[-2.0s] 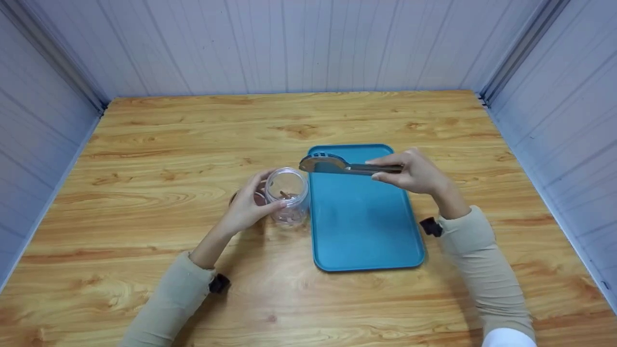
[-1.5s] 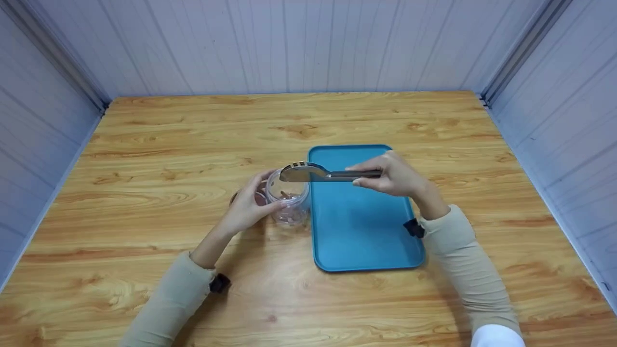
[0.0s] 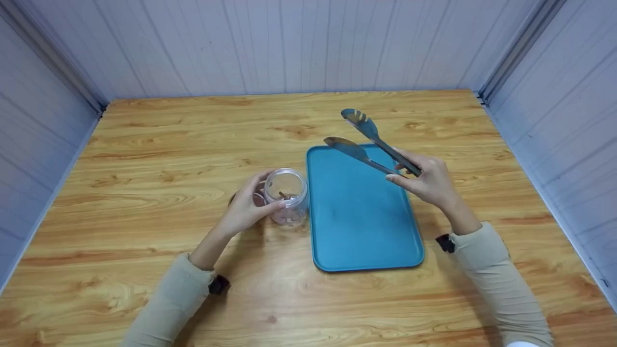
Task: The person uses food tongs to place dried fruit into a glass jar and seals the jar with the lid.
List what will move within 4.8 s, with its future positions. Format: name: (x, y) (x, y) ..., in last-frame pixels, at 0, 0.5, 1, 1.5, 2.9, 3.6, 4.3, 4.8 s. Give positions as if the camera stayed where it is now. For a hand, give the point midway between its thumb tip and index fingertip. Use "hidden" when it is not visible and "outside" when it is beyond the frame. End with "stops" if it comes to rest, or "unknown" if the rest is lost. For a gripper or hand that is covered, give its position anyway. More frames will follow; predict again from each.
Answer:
metal food tongs: (380, 155) (404, 149) (424, 158) (440, 172) (452, 190) stops
right hand: (386, 163) (407, 161) (428, 169) (443, 178) (452, 192) (448, 197) (447, 181) (406, 172)

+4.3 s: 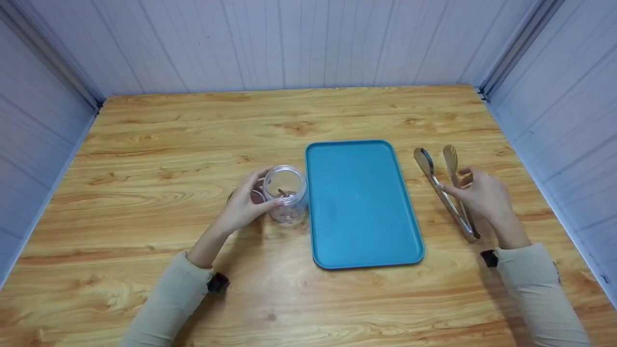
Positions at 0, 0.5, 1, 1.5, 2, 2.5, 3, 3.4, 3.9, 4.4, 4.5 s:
left hand: (275, 183) (275, 182) (275, 182) (275, 182) (274, 182) (274, 183) (273, 183) (273, 183) (273, 183) (267, 183) (262, 182)
right hand: (447, 178) (406, 169) (370, 174) (340, 176) (316, 177) (301, 185) (293, 187) (290, 188) stops

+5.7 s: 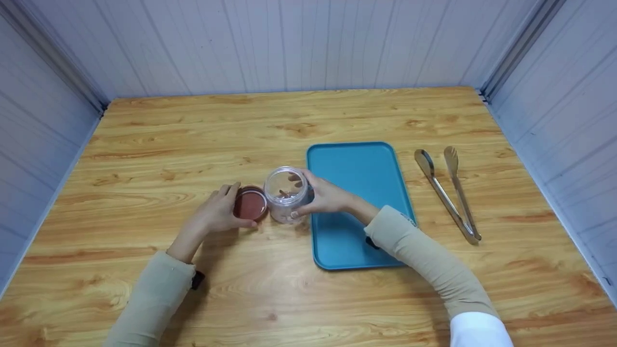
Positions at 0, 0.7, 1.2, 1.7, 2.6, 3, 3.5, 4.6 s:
clear jar: (286, 195) (287, 196) (288, 195) (294, 188) (312, 188) (316, 191) (314, 190) (302, 195)
reddish-brown jar lid: (250, 204) (250, 204) (249, 200) (244, 189) (237, 187) (237, 188) (247, 190) (261, 194)
left hand: (245, 201) (247, 202) (245, 197) (241, 185) (230, 180) (232, 179) (244, 180) (262, 190)
right hand: (288, 190) (287, 190) (288, 190) (294, 182) (310, 182) (314, 185) (311, 189) (297, 194)

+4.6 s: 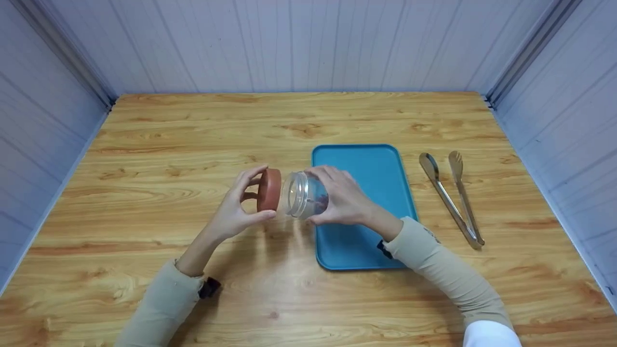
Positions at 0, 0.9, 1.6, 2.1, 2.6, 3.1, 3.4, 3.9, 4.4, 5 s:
reddish-brown jar lid: (269, 191) (278, 192) (280, 191) (281, 193) (282, 196) (282, 195) stops
left hand: (269, 188) (278, 188) (279, 187) (280, 190) (281, 194) (280, 189) (281, 193) (282, 196) (281, 189) (281, 195)

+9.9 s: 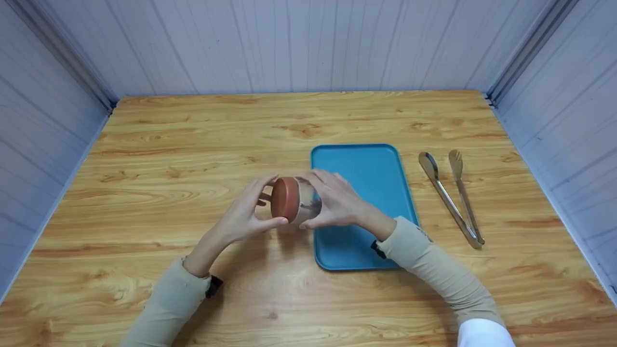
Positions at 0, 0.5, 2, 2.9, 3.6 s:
clear jar: (306, 200) (306, 202) (299, 204) (290, 211) (283, 211)
reddish-brown jar lid: (285, 200) (285, 201) (286, 183) (285, 191) (280, 189)
left hand: (281, 196) (282, 199) (272, 186) (272, 194) (267, 190)
right hand: (294, 199) (294, 199) (292, 187) (287, 190) (282, 190)

